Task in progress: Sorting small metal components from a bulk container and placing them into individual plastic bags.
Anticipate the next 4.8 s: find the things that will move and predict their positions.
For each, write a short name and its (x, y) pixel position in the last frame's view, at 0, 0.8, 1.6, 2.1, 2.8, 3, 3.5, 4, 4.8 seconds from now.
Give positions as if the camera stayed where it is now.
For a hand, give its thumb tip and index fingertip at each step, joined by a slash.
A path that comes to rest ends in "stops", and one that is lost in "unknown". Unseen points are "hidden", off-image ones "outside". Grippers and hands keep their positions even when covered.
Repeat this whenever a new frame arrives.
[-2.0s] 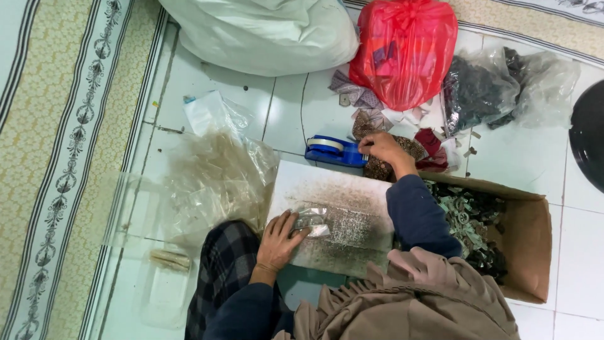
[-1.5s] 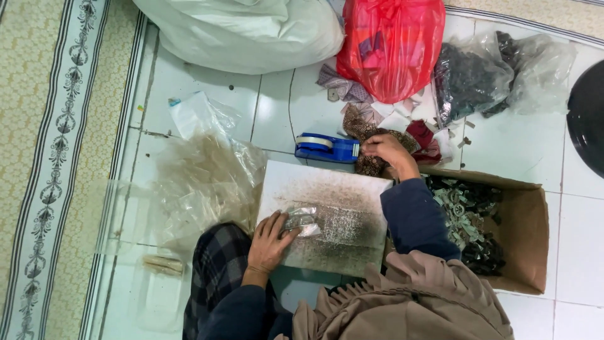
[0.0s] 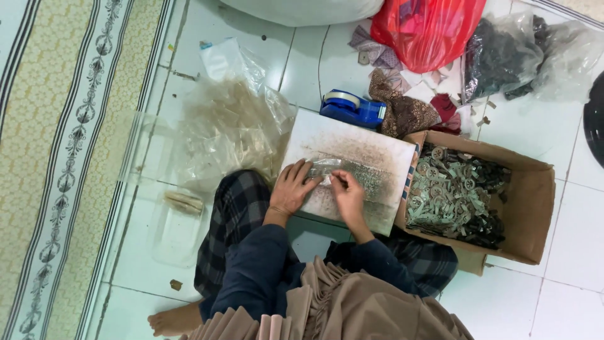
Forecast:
small clear plastic packet of metal parts: (324, 172) (329, 174) (191, 223) (171, 213) (181, 210) stops
brown patterned cloth: (404, 110) (404, 110) (404, 110) (404, 110) (404, 110) (404, 110) (404, 110) (404, 109) (359, 259)
left hand: (312, 178)/(321, 176) (311, 184)/(316, 176) (194, 224)/(191, 215) (172, 213)/(163, 213) (207, 209)/(210, 199) (274, 195)/(283, 187) (374, 179)/(379, 172) (369, 179)/(376, 172) (348, 228)/(356, 225)
right hand: (330, 178)/(331, 173) (335, 172)/(343, 168) (202, 233)/(198, 206) (184, 223)/(177, 220) (248, 205)/(240, 200) (321, 195)/(316, 188) (421, 147)/(418, 141) (410, 109)/(411, 110) (372, 250)/(372, 217)

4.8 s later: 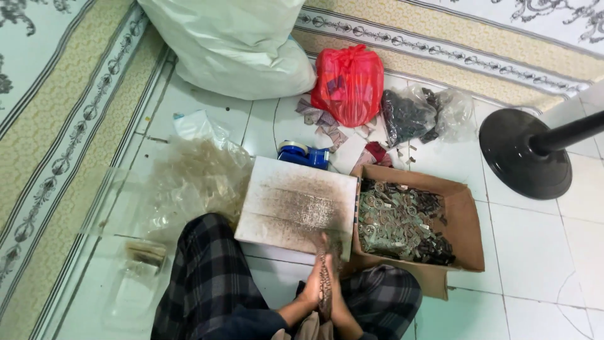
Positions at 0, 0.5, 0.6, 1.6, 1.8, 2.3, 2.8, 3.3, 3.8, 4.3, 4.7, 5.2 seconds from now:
brown patterned cloth: (326, 279) (307, 269) (302, 242) (311, 236) (307, 237) (312, 245) (327, 228) (328, 155) (346, 140) (348, 150) stops
round metal ring buckle: hidden hidden hidden hidden hidden hidden hidden hidden hidden hidden (380, 200) (330, 190)
left hand: (314, 257)/(323, 257) (310, 244)/(301, 223) (303, 235)/(294, 212) (317, 236)/(312, 213) (320, 236)/(315, 213) (346, 257)/(335, 233) (339, 229)/(345, 212) (338, 140)/(337, 131) (380, 153)/(379, 139) (361, 210)/(366, 200) (373, 204)/(376, 199) (330, 192)/(330, 187)
right hand: (331, 252)/(330, 232) (308, 255)/(299, 235) (311, 261)/(296, 243) (347, 236)/(327, 223) (339, 244)/(320, 226) (332, 244)/(325, 231) (335, 236)/(336, 229) (344, 228)/(341, 218) (381, 240)/(379, 233) (374, 208)/(376, 201) (385, 202)/(385, 198) (332, 193)/(335, 186)

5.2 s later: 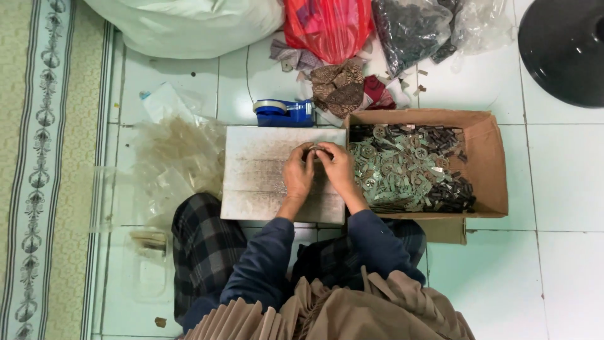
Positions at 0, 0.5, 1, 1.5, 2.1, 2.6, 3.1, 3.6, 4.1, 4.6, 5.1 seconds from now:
round metal ring buckle: (313, 150) (295, 150) (295, 157) stops
round metal ring buckle: hidden hidden hidden hidden (384, 157) (312, 154) (310, 158) stops
left hand: (314, 153)/(312, 146) (296, 150)/(288, 144) (347, 144)/(351, 134) (369, 163)/(372, 151) (375, 164)/(381, 154) (314, 160)/(312, 152) (313, 158)/(312, 147) (370, 166)/(371, 158) (368, 163)/(371, 153) (366, 162)/(368, 148) (365, 161)/(367, 158)
right hand: (317, 152)/(319, 144) (302, 150)/(305, 143) (362, 137)/(360, 131) (381, 161)/(383, 153) (387, 158)/(389, 152) (317, 158)/(319, 151) (320, 148)/(321, 140) (392, 161)/(392, 157) (378, 162)/(380, 153) (376, 164)/(378, 152) (374, 168)/(379, 159)

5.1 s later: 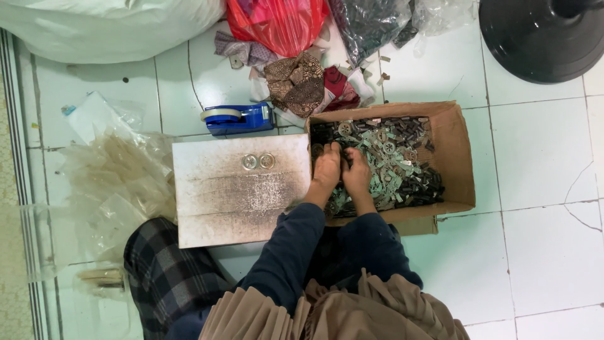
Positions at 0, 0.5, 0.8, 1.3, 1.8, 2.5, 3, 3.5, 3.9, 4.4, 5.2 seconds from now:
round metal ring buckle: hidden (347, 185) (326, 203) (260, 176) (253, 180) stops
round metal ring buckle: hidden hidden hidden hidden hidden hidden (345, 185) (270, 183) (268, 177) stops
left hand: (333, 154)/(335, 149) (344, 202)/(347, 190) (322, 204)/(323, 194) (259, 180)/(256, 167) (300, 181)/(304, 172) (333, 184)/(331, 176) (343, 182)/(342, 177) (266, 190)/(262, 182) (274, 195)/(274, 179) (333, 191)/(333, 190) (323, 199)/(334, 191)
right hand: (342, 161)/(347, 151) (355, 199)/(355, 178) (329, 207)/(334, 187) (267, 177)/(264, 156) (321, 170)/(320, 162) (347, 177)/(345, 169) (351, 182)/(352, 179) (277, 178)/(279, 174) (287, 170)/(291, 166) (343, 193)/(345, 180) (348, 184)/(351, 182)

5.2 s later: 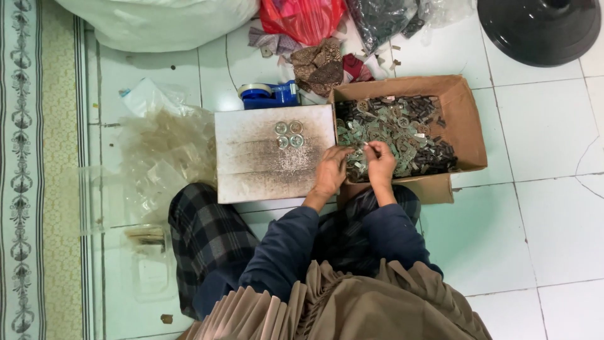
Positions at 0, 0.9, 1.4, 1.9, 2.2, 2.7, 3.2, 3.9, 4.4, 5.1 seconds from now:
round metal ring buckle: (361, 150) (302, 154) (296, 151) stops
round metal ring buckle: hidden hidden hidden hidden hidden hidden (352, 163) (288, 156) stops
left hand: (344, 159)/(353, 151) (295, 171)/(298, 155) (347, 155)/(349, 154) (343, 152)/(344, 153) (343, 152)/(345, 151) (348, 157)/(349, 153) (348, 179)/(347, 166) (284, 172)/(287, 161) (330, 161)/(335, 154) (348, 158)/(348, 159)
right hand: (365, 148)/(369, 146) (306, 150)/(310, 143) (357, 160)/(357, 153) (355, 160)/(349, 146) (356, 161)/(352, 150) (356, 164)/(354, 147) (353, 162)/(353, 156) (295, 155)/(298, 151) (354, 142)/(357, 139) (361, 162)/(356, 156)

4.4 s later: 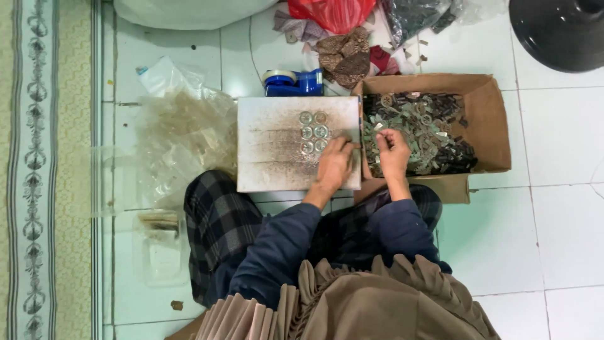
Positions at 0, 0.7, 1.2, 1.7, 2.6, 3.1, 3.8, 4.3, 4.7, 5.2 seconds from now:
round metal ring buckle: hidden hidden hidden (353, 151) (323, 163) (320, 153) stops
round metal ring buckle: hidden hidden hidden hidden hidden hidden (382, 145) (308, 162) (308, 162) (300, 158)
left hand: (352, 154)/(357, 148) (365, 153)/(364, 154) (361, 156)/(360, 158) (349, 154)/(344, 150) (333, 154)/(327, 148) (366, 154)/(366, 153) (378, 146)/(380, 141) (311, 165)/(310, 162) (305, 161)/(299, 154) (370, 146)/(371, 146)
right hand: (376, 136)/(379, 134) (380, 157)/(374, 152) (378, 164)/(370, 157) (366, 153)/(368, 148) (346, 151)/(350, 148) (383, 147)/(386, 144) (384, 145)/(389, 141) (311, 165)/(316, 157) (316, 161)/(321, 152) (385, 148)/(385, 141)

